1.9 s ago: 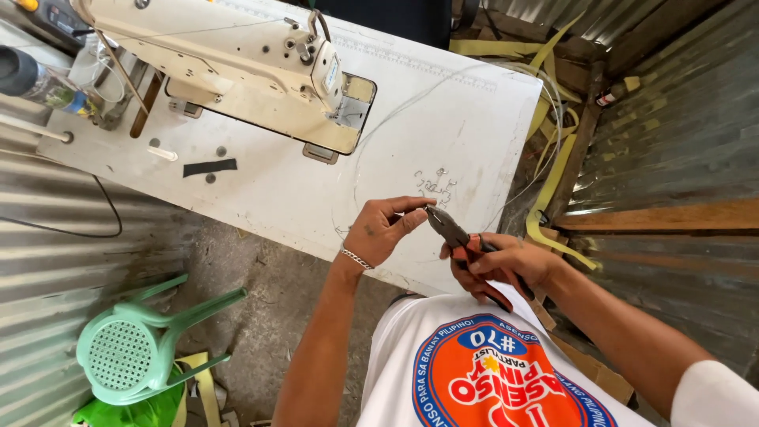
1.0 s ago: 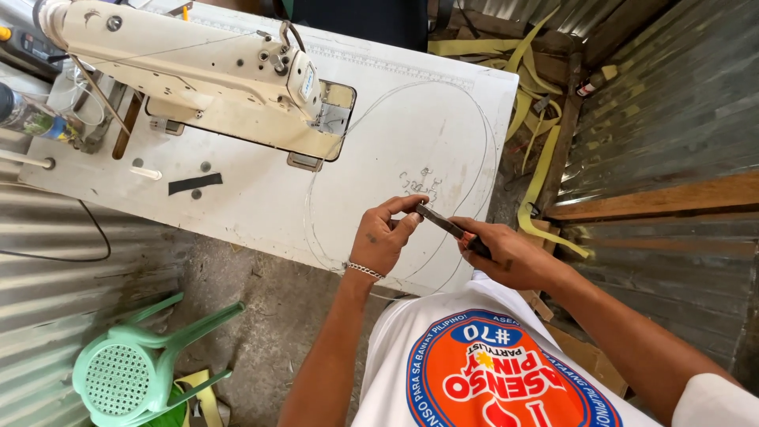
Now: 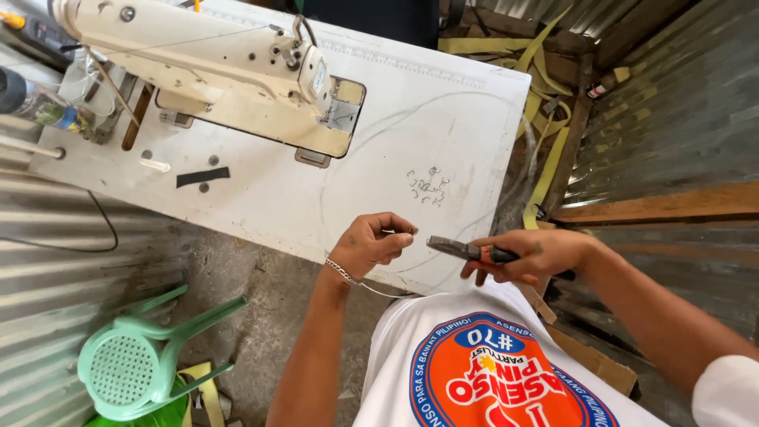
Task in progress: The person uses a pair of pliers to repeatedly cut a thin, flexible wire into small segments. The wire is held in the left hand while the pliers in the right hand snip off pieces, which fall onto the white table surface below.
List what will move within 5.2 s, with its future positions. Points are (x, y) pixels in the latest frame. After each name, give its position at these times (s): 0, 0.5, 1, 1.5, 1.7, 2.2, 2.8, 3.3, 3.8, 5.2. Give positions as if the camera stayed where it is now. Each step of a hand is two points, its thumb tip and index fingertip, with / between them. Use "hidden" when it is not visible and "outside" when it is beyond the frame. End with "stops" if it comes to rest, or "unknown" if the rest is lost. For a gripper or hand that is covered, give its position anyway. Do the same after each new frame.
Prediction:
red and black pliers: (477, 253) (465, 245) (455, 242) (457, 240) (456, 238) (453, 238) (470, 217) (466, 214) (458, 220) (464, 233)
coil of thin wire: (421, 190) (376, 167) (368, 174) (369, 179) (367, 180) (393, 155) (403, 156) (392, 160) (388, 157) (412, 165)
left hand: (410, 239)/(412, 235) (435, 229)/(430, 226) (429, 231)/(427, 236) (418, 220)/(421, 222) (415, 216)/(417, 218) (413, 207)/(406, 218) (414, 223)/(412, 226) (414, 208)/(417, 203) (413, 200)/(416, 195) (420, 214)/(429, 196)
right hand: (495, 273)/(470, 273) (462, 263)/(447, 235) (454, 258)/(453, 256) (460, 259)/(443, 232) (460, 253)/(449, 236) (446, 250)/(441, 246) (463, 233)/(461, 227) (465, 236)/(457, 216) (461, 240)/(443, 205) (465, 254)/(441, 220)

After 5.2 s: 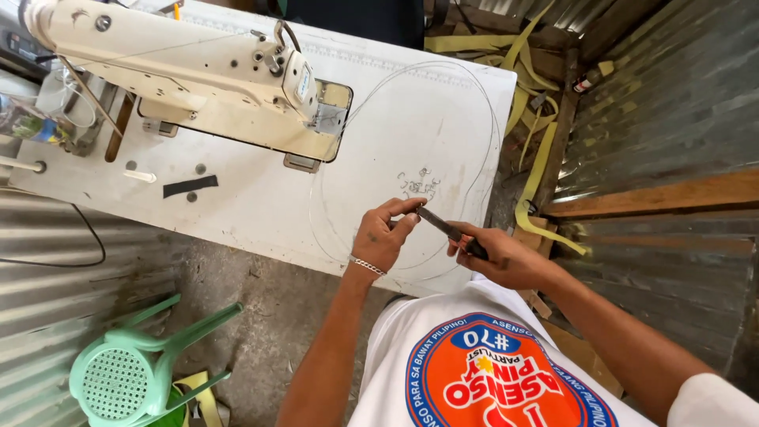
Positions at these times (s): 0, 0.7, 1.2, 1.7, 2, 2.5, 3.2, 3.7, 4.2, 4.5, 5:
red and black pliers: (459, 236) (464, 244) (477, 240) (465, 240) (455, 238) (456, 239) (450, 234) (448, 234) (452, 236) (456, 242) (449, 230)
coil of thin wire: (404, 168) (389, 164) (413, 188) (390, 159) (376, 164) (372, 171) (373, 170) (372, 171) (371, 174) (375, 171) (408, 140)
left hand: (414, 218)/(423, 199) (414, 237)/(418, 222) (421, 241)/(419, 237) (438, 224)/(434, 221) (429, 225)/(427, 222) (419, 221)/(420, 217) (421, 219)/(422, 217) (420, 219)/(420, 219) (415, 216)/(416, 213) (417, 217)/(416, 218) (412, 218)/(410, 223)
right hand: (460, 257)/(435, 223) (463, 269)/(461, 270) (485, 263)/(475, 263) (464, 259)/(449, 234) (455, 253)/(453, 251) (457, 259)/(442, 235) (453, 252)/(441, 229) (444, 248)/(444, 247) (454, 254)/(444, 234) (451, 260)/(442, 252) (456, 250)/(457, 234)

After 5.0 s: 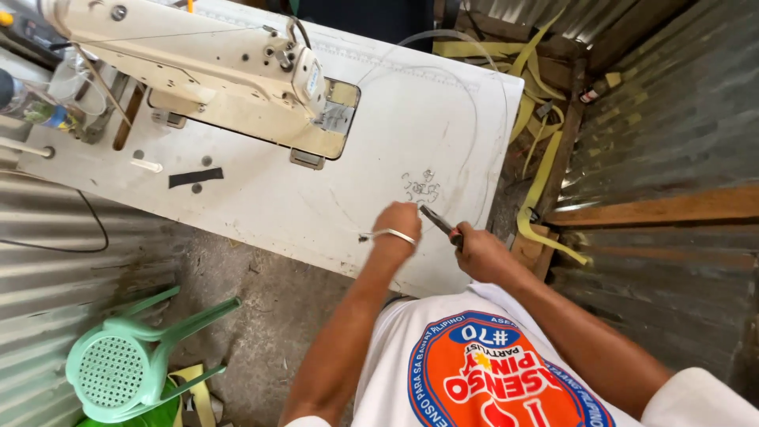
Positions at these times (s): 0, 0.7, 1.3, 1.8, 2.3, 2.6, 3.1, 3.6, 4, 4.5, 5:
red and black pliers: (451, 231) (450, 225) (462, 210) (461, 221) (461, 222) (463, 245) (464, 236) (467, 236) (472, 256) (470, 249) (459, 239)
coil of thin wire: (413, 140) (404, 139) (392, 162) (390, 152) (389, 155) (423, 141) (395, 175) (388, 168) (448, 141) (393, 148) (383, 162)
left hand: (414, 218)/(411, 223) (419, 220)/(417, 224) (419, 223)/(421, 218) (418, 201)/(421, 195) (423, 201)/(429, 181) (423, 211)/(430, 197) (423, 220)/(433, 200) (423, 230)/(432, 206) (426, 232)/(427, 227) (443, 235)/(440, 231) (432, 223)/(433, 221)
right hand: (457, 251)/(458, 235) (456, 253)/(460, 243) (459, 230)/(458, 217) (461, 241)/(445, 210) (462, 238)/(453, 226) (471, 265)/(453, 262) (469, 256)/(444, 226) (472, 254)/(451, 234) (483, 271)/(468, 277) (467, 267)/(454, 242) (454, 251)/(457, 259)

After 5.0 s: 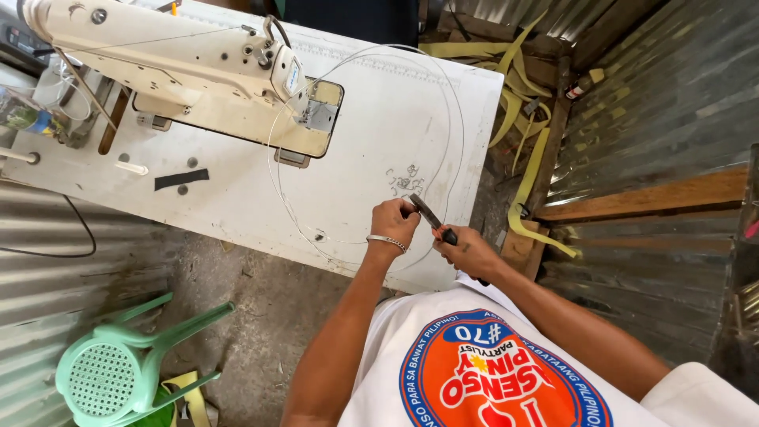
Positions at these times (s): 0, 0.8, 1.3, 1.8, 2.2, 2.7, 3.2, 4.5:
coil of thin wire: (365, 157) (362, 158) (362, 158) (360, 157) (364, 154) (378, 137) (374, 156) (376, 150)
left hand: (415, 216)/(417, 214) (409, 218)/(411, 222) (406, 218)/(410, 222) (406, 218)/(409, 222) (406, 214)/(411, 218) (405, 219)/(402, 230) (405, 217)/(400, 229) (402, 199)/(405, 195)
right hand: (437, 244)/(441, 252) (445, 257)/(430, 217) (446, 254)/(429, 217) (433, 250)/(436, 255) (438, 251)/(427, 234) (439, 258)/(431, 256) (445, 254)/(447, 239) (454, 247)/(441, 217)

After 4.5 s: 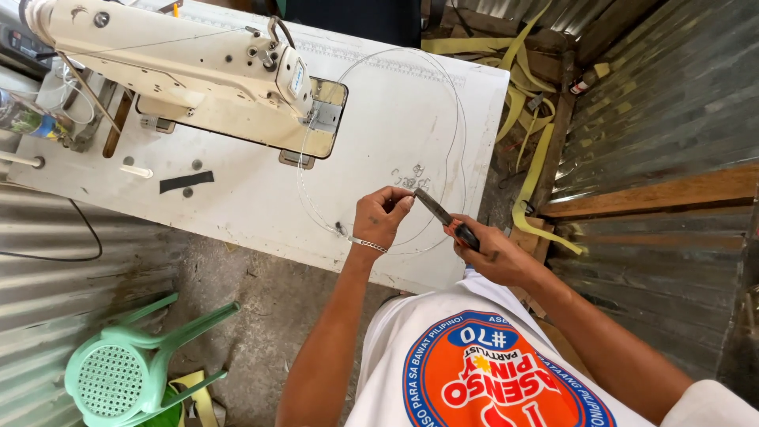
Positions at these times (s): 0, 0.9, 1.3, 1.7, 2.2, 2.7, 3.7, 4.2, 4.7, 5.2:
red and black pliers: (454, 225) (470, 234) (470, 234) (469, 232) (469, 232) (472, 257) (471, 244) (468, 250) (475, 247) (481, 258)
coil of thin wire: (383, 152) (383, 164) (387, 161) (388, 162) (387, 163) (420, 142) (383, 135) (384, 141) (384, 153) (394, 145)
left hand: (410, 201)/(412, 197) (424, 214)/(437, 197) (425, 214)/(438, 201) (425, 214)/(437, 199) (424, 216)/(435, 200) (426, 230)/(428, 228) (446, 234)/(444, 231) (443, 237)/(445, 240) (440, 227)/(442, 227) (444, 224)/(441, 235)
right hand: (462, 249)/(448, 218) (474, 261)/(462, 223) (482, 259)/(462, 221) (482, 253)/(462, 215) (483, 255)/(462, 215) (484, 273)/(477, 285) (472, 268)/(465, 237) (472, 273)/(469, 265) (483, 275)/(472, 242) (485, 274)/(469, 260)

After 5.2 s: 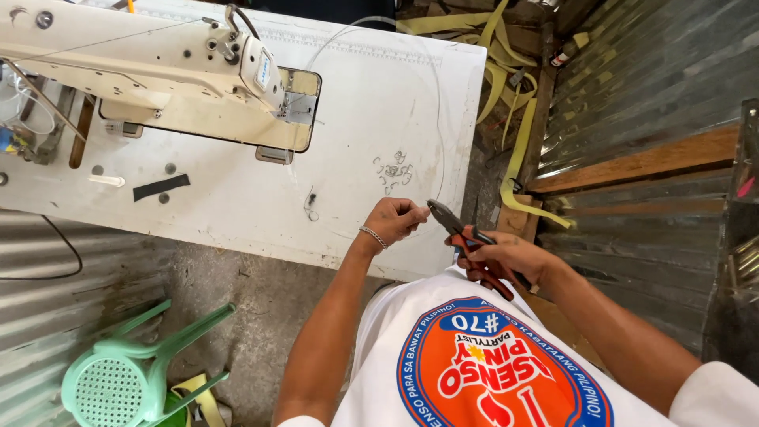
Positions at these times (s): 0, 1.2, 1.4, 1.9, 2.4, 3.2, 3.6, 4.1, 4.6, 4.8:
red and black pliers: (466, 242) (446, 225) (450, 230) (439, 219) (458, 218) (445, 200) (434, 207) (420, 203) stops
coil of thin wire: (370, 133) (376, 122) (369, 125) (363, 120) (374, 141) (364, 139) (355, 153) (373, 170) (371, 171) (371, 165)
left hand: (427, 211)/(425, 221) (414, 216)/(410, 217) (414, 203)/(412, 206) (406, 212)/(403, 217) (406, 215)/(405, 216) (393, 186)/(399, 183) (384, 186)/(391, 191) (363, 180)/(369, 191) (366, 181)/(376, 181) (368, 179)/(378, 178)
right hand: (471, 259)/(454, 245) (457, 248)/(449, 222) (447, 244)/(435, 233) (453, 239)/(444, 216) (456, 234)/(446, 220) (458, 229)/(437, 189) (440, 228)/(418, 190) (422, 218)/(398, 184) (424, 227)/(405, 187) (429, 227)/(410, 188)

